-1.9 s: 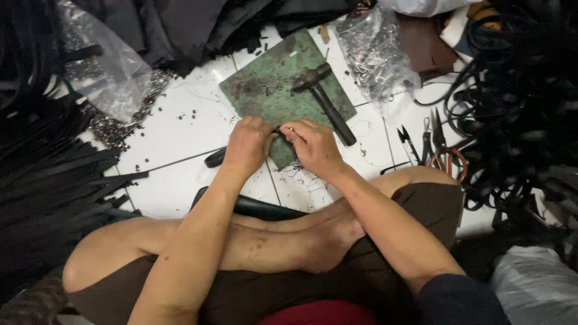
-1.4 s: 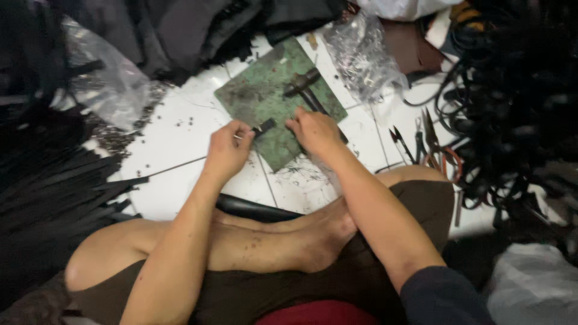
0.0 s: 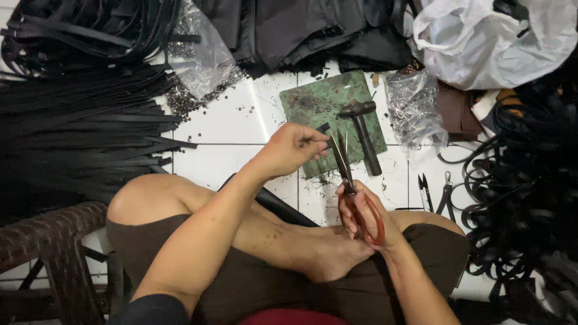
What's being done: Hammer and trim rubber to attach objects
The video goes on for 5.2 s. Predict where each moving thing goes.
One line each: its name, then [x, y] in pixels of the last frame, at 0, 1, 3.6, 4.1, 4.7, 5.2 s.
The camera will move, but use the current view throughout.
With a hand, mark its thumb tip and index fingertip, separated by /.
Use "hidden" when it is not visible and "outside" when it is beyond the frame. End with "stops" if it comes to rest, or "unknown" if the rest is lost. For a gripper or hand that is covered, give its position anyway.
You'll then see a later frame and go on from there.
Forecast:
black rubber strap: hidden hidden hidden [297, 167] [306, 160] [314, 168]
orange-handled scissors: [351, 191] [348, 191] [454, 200] [473, 217] stops
left hand: [324, 146]/[329, 143] [320, 147]/[326, 148] [127, 137]/[117, 133] [293, 176]/[298, 172] [305, 162]/[304, 166] [309, 169]/[313, 172]
right hand: [359, 189]/[336, 192] [347, 196]/[336, 194] [453, 195]/[458, 188] [418, 169]/[417, 167] [422, 146]/[423, 146] [359, 164]/[363, 156]

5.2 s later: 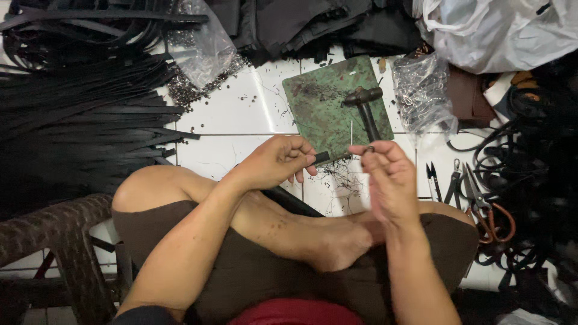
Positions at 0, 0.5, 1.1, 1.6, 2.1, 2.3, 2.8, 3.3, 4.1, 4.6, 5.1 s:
black rubber strap: [318, 158] [319, 161] [312, 164] [313, 166] [318, 164] [319, 165] [309, 164] [310, 165] [231, 135] [248, 139] [236, 148]
metal snap hook: [369, 150] [332, 157] [322, 167] [321, 164] [330, 164] [333, 165] [332, 164] [331, 164] [308, 135] [319, 132] [334, 129]
left hand: [313, 160]/[316, 163] [312, 163]/[316, 164] [315, 167]/[308, 170] [314, 166]/[316, 168] [314, 169]/[319, 169] [316, 169]/[321, 168] [318, 169]/[322, 162] [319, 168]/[323, 167] [162, 104]/[160, 101] [251, 97]/[255, 88] [173, 156]/[179, 144]
right hand: [365, 154]/[369, 145] [337, 150]/[342, 150] [324, 163]/[316, 164] [320, 161]/[319, 161] [330, 165]/[328, 171] [332, 165]/[331, 172] [332, 169]/[329, 167] [330, 166]/[328, 169] [307, 134]/[311, 138] [313, 132]/[320, 132] [332, 128]/[337, 125]

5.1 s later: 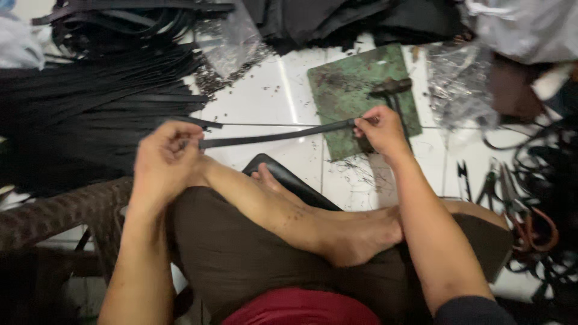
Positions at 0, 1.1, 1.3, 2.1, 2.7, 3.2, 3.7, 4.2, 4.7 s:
black rubber strap: [257, 139] [309, 134] [314, 130] [319, 133] [329, 127] [334, 123] [336, 121] [337, 118] [341, 116]
black thread snips: [463, 181] [429, 152] [336, 160] [323, 152] [336, 133] [338, 163] [332, 156] stops
metal snap hook: [359, 122] [374, 108] [371, 105] [375, 101] [367, 90] [379, 77] [387, 77] stops
left hand: [197, 144]/[203, 134] [291, 140]/[298, 136] [296, 136]/[303, 130] [301, 126]/[306, 126] [307, 142]/[314, 143] [315, 140]/[315, 140] [315, 135]/[318, 134] [318, 135]/[320, 138] [321, 135]/[325, 127]
right hand: [356, 121]/[362, 118] [431, 151]/[425, 153] [328, 167]/[328, 155] [315, 156]/[316, 151] [324, 124]/[317, 129] [330, 166]/[334, 150] [323, 157]/[325, 146] [321, 154]/[324, 142] [324, 151]/[324, 138]

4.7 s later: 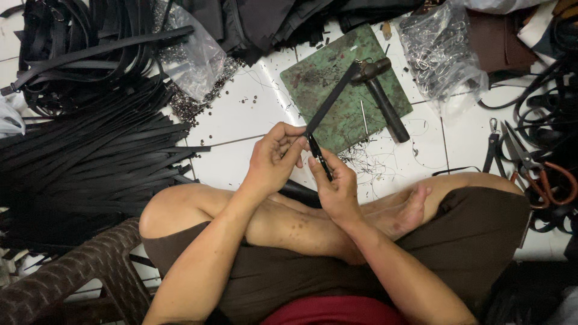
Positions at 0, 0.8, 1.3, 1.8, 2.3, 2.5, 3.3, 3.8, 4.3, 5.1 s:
black rubber strap: [319, 116] [318, 113] [317, 113] [318, 112] [318, 113] [317, 113] [291, 109] [279, 113] [282, 91] [269, 117]
black thread snips: [319, 157] [319, 158] [318, 157] [321, 154] [320, 154] [319, 155] [457, 142] stops
metal snap hook: [359, 63] [361, 62] [361, 61] [362, 61] [362, 62] [361, 62] [359, 59] [358, 61] [363, 55] [368, 56]
left hand: [303, 140]/[306, 132] [301, 138]/[304, 135] [300, 136]/[300, 135] [300, 138]/[302, 139] [298, 137]/[301, 140] [297, 136]/[300, 139] [264, 125]/[262, 119] [335, 95]/[328, 79] [280, 93]/[287, 89] [274, 117]/[279, 108]
right hand: [309, 157]/[307, 143] [308, 157]/[308, 143] [306, 156]/[306, 142] [310, 153]/[309, 141] [311, 155]/[309, 143] [310, 155]/[308, 145] [364, 78]/[364, 60] [357, 66]/[356, 60] [361, 61]/[361, 58] [365, 60]/[366, 56]

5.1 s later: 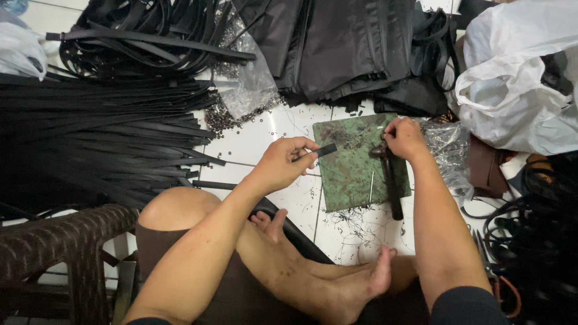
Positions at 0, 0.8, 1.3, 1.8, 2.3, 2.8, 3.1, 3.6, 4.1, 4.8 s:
black rubber strap: [307, 156] [335, 209] [344, 236] [329, 220] [331, 210] [315, 178] [316, 178] [317, 178] [319, 179] [276, 180]
metal snap hook: [387, 133] [356, 205] [363, 238] [343, 225] [343, 212] [335, 182] stops
left hand: [313, 158]/[318, 152] [337, 215]/[344, 209] [342, 243]/[349, 239] [339, 228]/[339, 227] [335, 219]/[339, 218] [324, 182]/[323, 183] [325, 178]/[319, 179] [327, 179]/[318, 180] [318, 178]/[313, 181] [256, 188]/[261, 184]
right hand: [384, 135]/[386, 132] [361, 201]/[359, 195] [358, 235]/[355, 227] [346, 227]/[342, 221] [343, 215]/[343, 211] [337, 182]/[334, 183] [339, 183]/[337, 182] [334, 182]/[335, 179] stops

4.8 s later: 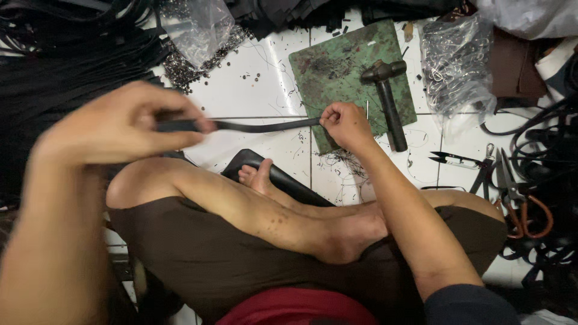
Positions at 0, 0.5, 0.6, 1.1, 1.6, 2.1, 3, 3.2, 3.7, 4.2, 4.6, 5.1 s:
black rubber strap: [246, 128] [310, 117] [312, 117] [317, 121] [270, 131] [272, 122] [270, 130] stops
metal snap hook: [323, 119] [325, 119] [326, 120] [331, 120] stops
thin metal punch: [368, 110] [368, 110] [368, 110] [368, 110] [368, 110] [368, 110] [368, 110] [368, 110] [370, 113] [367, 105] [361, 106] [348, 113]
left hand: [200, 140]/[211, 135] [310, 117]/[309, 121] [310, 119]/[311, 113] [314, 120]/[312, 120] [312, 129]/[317, 126] [317, 126]/[319, 129] stops
right hand: [322, 121]/[323, 121] [326, 121]/[323, 120] [326, 123]/[324, 122] [335, 128]/[327, 119] [335, 127]/[330, 117] [332, 126]/[329, 118] [333, 129]/[330, 118] [330, 127]/[327, 119] [362, 125]/[372, 117] [364, 109]/[370, 99] [357, 109]/[364, 100] [346, 115]/[351, 110]

